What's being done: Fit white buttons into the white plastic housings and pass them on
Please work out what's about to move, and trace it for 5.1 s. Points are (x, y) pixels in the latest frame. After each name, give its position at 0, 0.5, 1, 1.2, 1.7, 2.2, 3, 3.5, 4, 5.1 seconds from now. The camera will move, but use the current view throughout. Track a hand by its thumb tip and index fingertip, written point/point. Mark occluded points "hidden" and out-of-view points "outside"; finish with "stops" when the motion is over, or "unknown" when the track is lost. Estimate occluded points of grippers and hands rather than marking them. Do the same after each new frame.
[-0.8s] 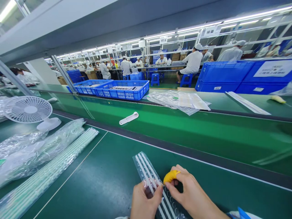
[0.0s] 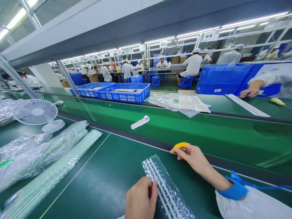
clear plastic sheet with white strips: (164, 187) (164, 187) (156, 197) stops
white plastic housing: (140, 122) (140, 122) (149, 125) (151, 126) (157, 130) (165, 171) (166, 173) (160, 182) (160, 157) (262, 147)
left hand: (155, 180)/(153, 193) (160, 185)/(165, 172) (150, 175)/(152, 165) (149, 173)/(149, 164) (147, 172)/(145, 160) (160, 183)/(159, 169) (160, 185)/(160, 170) (131, 164)/(137, 160) (138, 165)/(141, 164) (141, 176)/(142, 177)
right hand: (173, 147)/(172, 151) (159, 127)/(158, 125) (155, 124)/(153, 121) (157, 125)/(155, 122) (164, 130)/(165, 132) (180, 163)/(176, 164) (183, 170)/(175, 155) (185, 174)/(180, 157) (180, 158)/(178, 147) (167, 156)/(166, 161)

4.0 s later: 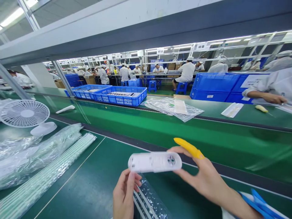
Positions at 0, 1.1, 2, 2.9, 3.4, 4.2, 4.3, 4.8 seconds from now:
clear plastic sheet with white strips: (150, 202) (148, 205) (155, 188) (151, 185) (149, 184) stops
white plastic housing: (155, 162) (246, 152) stops
left hand: (133, 171)/(136, 170) (136, 182)/(136, 184) (150, 176)/(150, 176) (157, 184)/(157, 191) (153, 181)/(153, 186) stops
right hand: (175, 163)/(172, 151) (162, 161)/(161, 167) (155, 174)/(161, 174) (156, 170)/(159, 176) (157, 172)/(161, 183) stops

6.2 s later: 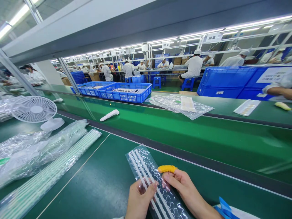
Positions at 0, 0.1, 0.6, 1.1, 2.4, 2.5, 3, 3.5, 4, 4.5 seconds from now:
clear plastic sheet with white strips: (154, 184) (154, 184) (154, 184) (151, 182) (152, 185) (152, 187) (157, 197) (164, 210) stops
white plastic housing: (109, 115) (109, 115) (109, 115) (109, 115) (109, 115) (109, 115) (109, 115) (109, 115) (150, 125) (163, 147)
left hand: (157, 179)/(158, 183) (157, 179)/(158, 183) (157, 179)/(158, 184) (156, 179)/(157, 182) (160, 186)/(161, 192) (160, 187)/(160, 192) unknown
right hand: (163, 173)/(164, 183) (163, 173)/(163, 183) (163, 173)/(162, 184) (164, 178)/(164, 182) (165, 185)/(165, 194) (165, 185)/(165, 194) (166, 179)/(166, 184) (174, 167)/(172, 169) (183, 159)/(178, 160) (192, 156)/(190, 159)

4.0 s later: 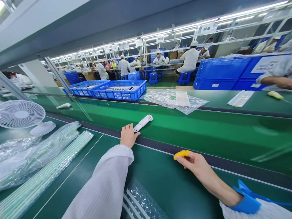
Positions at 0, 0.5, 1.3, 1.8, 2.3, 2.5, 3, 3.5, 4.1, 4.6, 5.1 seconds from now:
clear plastic sheet with white strips: (139, 204) (139, 204) (139, 204) (139, 204) (139, 204) (139, 204) outside outside outside stops
white plastic housing: (143, 123) (153, 146) (161, 189) (157, 189) (158, 200) (166, 154) (185, 131) (289, 159) stops
left hand: (138, 131)/(135, 125) (141, 152)/(143, 146) (145, 198)/(149, 183) (140, 196)/(140, 175) unknown
right hand: (175, 156)/(172, 157) (184, 153)/(183, 155) (180, 180)/(181, 190) (179, 186)/(172, 171) (183, 188)/(176, 169) (184, 157)/(180, 146) (196, 133)/(194, 127) (182, 165)/(178, 161) (179, 216)/(171, 214) (176, 214)/(172, 212) (173, 212)/outside

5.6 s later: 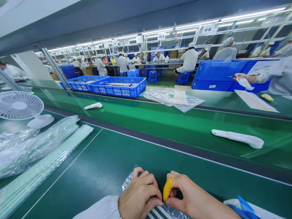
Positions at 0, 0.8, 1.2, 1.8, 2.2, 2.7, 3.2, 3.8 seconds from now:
clear plastic sheet with white strips: (159, 211) (157, 212) (159, 211) (166, 210) (161, 209) (143, 193) stops
white plastic housing: (93, 106) (93, 106) (93, 106) (93, 106) (93, 106) (93, 106) (123, 109) (132, 113)
left hand: (164, 200)/(162, 202) (162, 199)/(160, 202) (160, 195)/(160, 201) (159, 200)/(159, 203) (157, 208)/(156, 199) (124, 130)/(123, 128) (117, 117)/(115, 112) (125, 120)/(125, 118)
right hand: (168, 200)/(169, 203) (169, 200)/(170, 205) (171, 197)/(174, 207) (172, 187)/(170, 194) (172, 174)/(172, 181) (175, 169)/(174, 176) (181, 163)/(181, 169) (178, 160)/(179, 166)

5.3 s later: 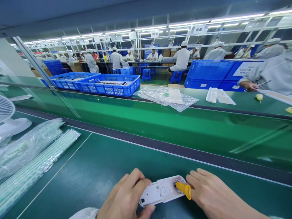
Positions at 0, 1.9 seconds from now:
white plastic housing: (162, 190) (164, 144)
left hand: (142, 201)/(151, 188) (129, 194)/(128, 164)
right hand: (195, 187)/(188, 194) (176, 149)/(175, 140)

